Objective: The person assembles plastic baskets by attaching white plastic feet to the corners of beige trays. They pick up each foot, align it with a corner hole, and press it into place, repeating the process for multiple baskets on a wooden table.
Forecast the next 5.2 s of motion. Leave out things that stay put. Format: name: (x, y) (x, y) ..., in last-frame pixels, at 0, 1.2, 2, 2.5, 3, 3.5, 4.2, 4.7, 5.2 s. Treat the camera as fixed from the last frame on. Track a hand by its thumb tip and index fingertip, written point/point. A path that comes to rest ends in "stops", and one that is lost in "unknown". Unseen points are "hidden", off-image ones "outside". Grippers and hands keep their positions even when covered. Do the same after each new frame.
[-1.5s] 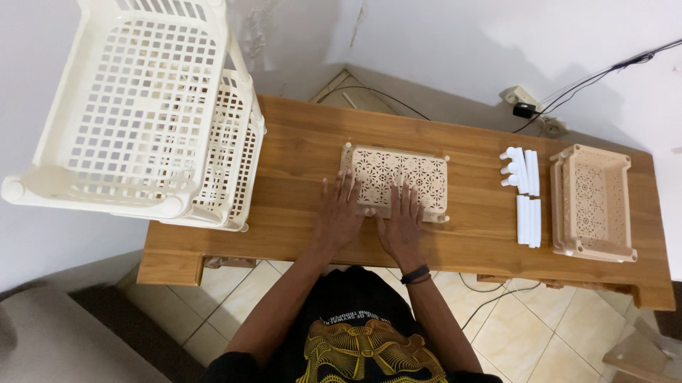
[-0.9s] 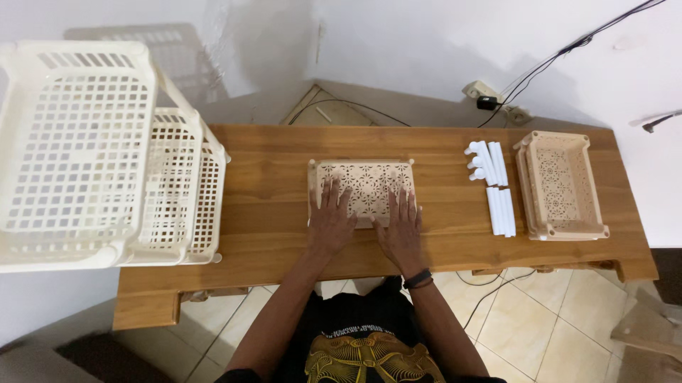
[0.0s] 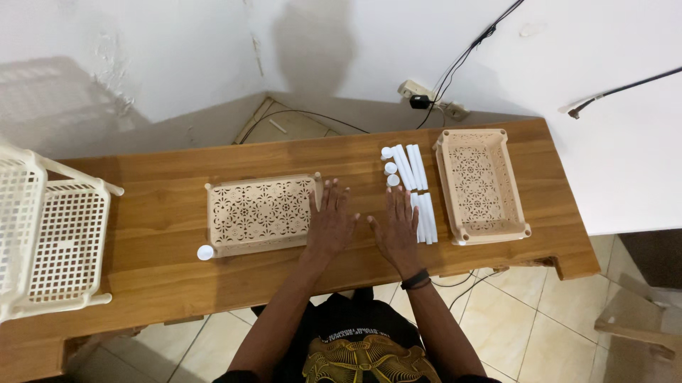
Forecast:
white plastic foot: (393, 181) (393, 181) (393, 181) (385, 185) (396, 184) (396, 204) (403, 230) stops
left hand: (357, 215)/(345, 189) (384, 205)/(374, 184) (376, 200)/(368, 179) (381, 195)/(382, 186) (391, 195)/(388, 178) (395, 214)/(391, 205) (414, 244)/(400, 219) (410, 245)/(401, 218) (408, 245)/(395, 221)
right hand: (370, 218)/(391, 189) (394, 202)/(396, 183) (381, 201)/(384, 184) (387, 196)/(388, 186) (391, 193)/(394, 175) (391, 215)/(396, 195) (407, 221)/(394, 215) (413, 218)/(394, 224) (410, 220)/(397, 224)

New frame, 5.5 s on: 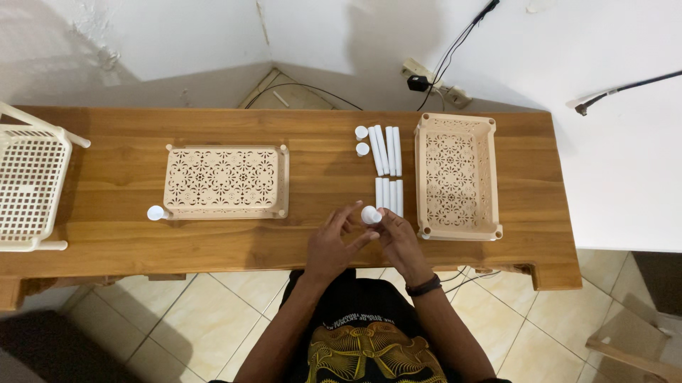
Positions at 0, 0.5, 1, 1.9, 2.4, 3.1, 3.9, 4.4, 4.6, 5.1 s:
left hand: (376, 238)/(359, 206) (371, 230)/(360, 217) (369, 228)/(361, 218) (365, 235)/(363, 206) (353, 221)/(354, 221) (372, 242)/(370, 233) (362, 235)/(363, 227) (361, 235)/(361, 230) (361, 235)/(360, 230) (360, 237)/(358, 222)
right hand: (383, 212)/(372, 213) (378, 216)/(370, 212) (376, 223)/(364, 210) (365, 230)/(367, 211) (361, 234)/(369, 217) (387, 218)/(375, 203) (371, 226)/(364, 213) stops

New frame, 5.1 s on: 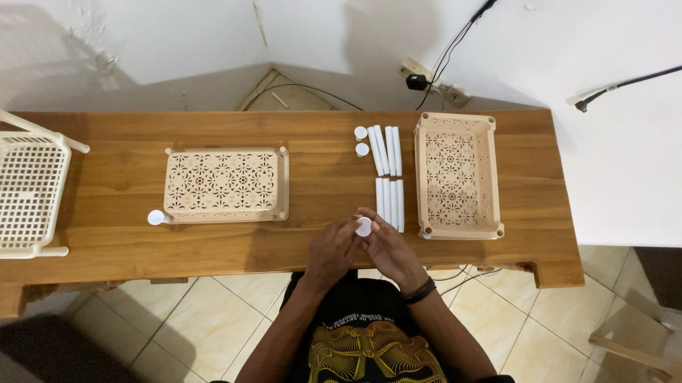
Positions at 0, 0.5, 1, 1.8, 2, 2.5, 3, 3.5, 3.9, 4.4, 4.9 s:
left hand: (360, 238)/(358, 223) (363, 234)/(356, 215) (352, 222)/(349, 223) (359, 224)/(355, 226) (366, 233)/(359, 209) (358, 224)/(355, 223) (360, 227)/(354, 205) (358, 225)/(356, 210) (358, 227)/(356, 214) stops

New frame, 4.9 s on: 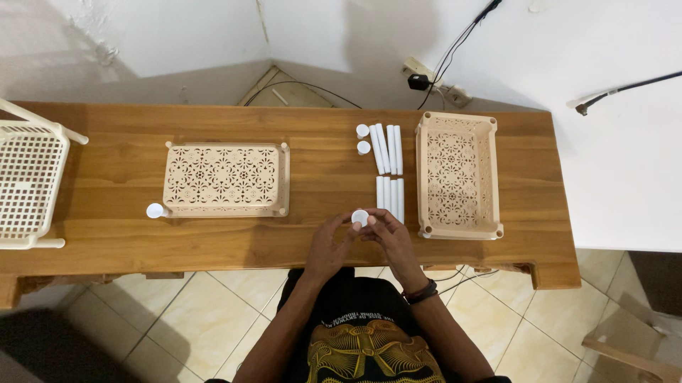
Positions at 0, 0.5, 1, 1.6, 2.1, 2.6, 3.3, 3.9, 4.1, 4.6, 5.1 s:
white plastic foot: (360, 218) (355, 217) (345, 220) (324, 217) (299, 206) (298, 206) (301, 207) stops
left hand: (358, 224)/(354, 214) (361, 228)/(351, 211) (350, 232)/(342, 212) (330, 229)/(321, 211) (307, 218)/(301, 203) (305, 219)/(302, 206) (312, 217)/(311, 199) stops
right hand: (371, 219)/(362, 213) (366, 218)/(356, 212) (358, 220)/(349, 217) (338, 216)/(333, 215) (317, 205)/(313, 204) (311, 206)/(314, 207) (310, 203)/(314, 203) (311, 205)/(314, 203) (310, 204)/(317, 205) (309, 206)/(313, 201) (314, 209)/(313, 205)

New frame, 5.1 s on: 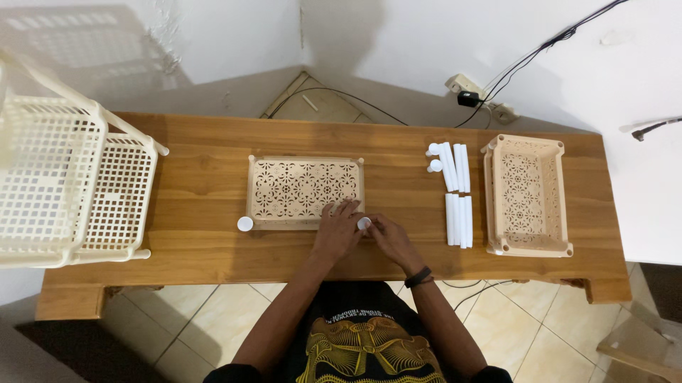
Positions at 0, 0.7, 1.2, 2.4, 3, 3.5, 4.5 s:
left hand: (363, 232)/(362, 215) (362, 234)/(362, 216) (361, 233)/(362, 214) (362, 212)/(353, 181) (402, 216)/(396, 184) (427, 204)/(419, 175) (404, 199)/(410, 173)
right hand: (368, 224)/(365, 220) (368, 221)/(367, 219) (366, 222)/(366, 217) (377, 209)/(396, 180) (433, 212)/(456, 185) (442, 212)/(453, 184) (418, 209)/(419, 182)

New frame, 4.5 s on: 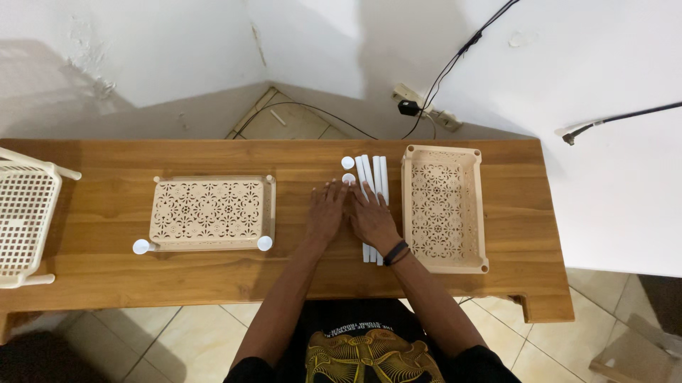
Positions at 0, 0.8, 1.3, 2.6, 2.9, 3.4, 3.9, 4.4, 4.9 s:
white plastic foot: (348, 179) (351, 185) (350, 200) (355, 204) (354, 203) stops
left hand: (342, 208)/(345, 182) (343, 206)/(342, 179) (346, 211)/(347, 194) (357, 219)/(351, 196) (353, 214)/(350, 194) (355, 213)/(351, 189) (351, 212)/(354, 197) (354, 210)/(351, 199) (354, 206)/(350, 207)
right hand: (351, 218)/(352, 191) (349, 214)/(350, 194) (349, 226)/(349, 209) (357, 201)/(360, 200) (360, 205)/(360, 189) (358, 213)/(360, 190) (359, 209)/(359, 192) (360, 209)/(360, 198) (360, 206)/(357, 208)

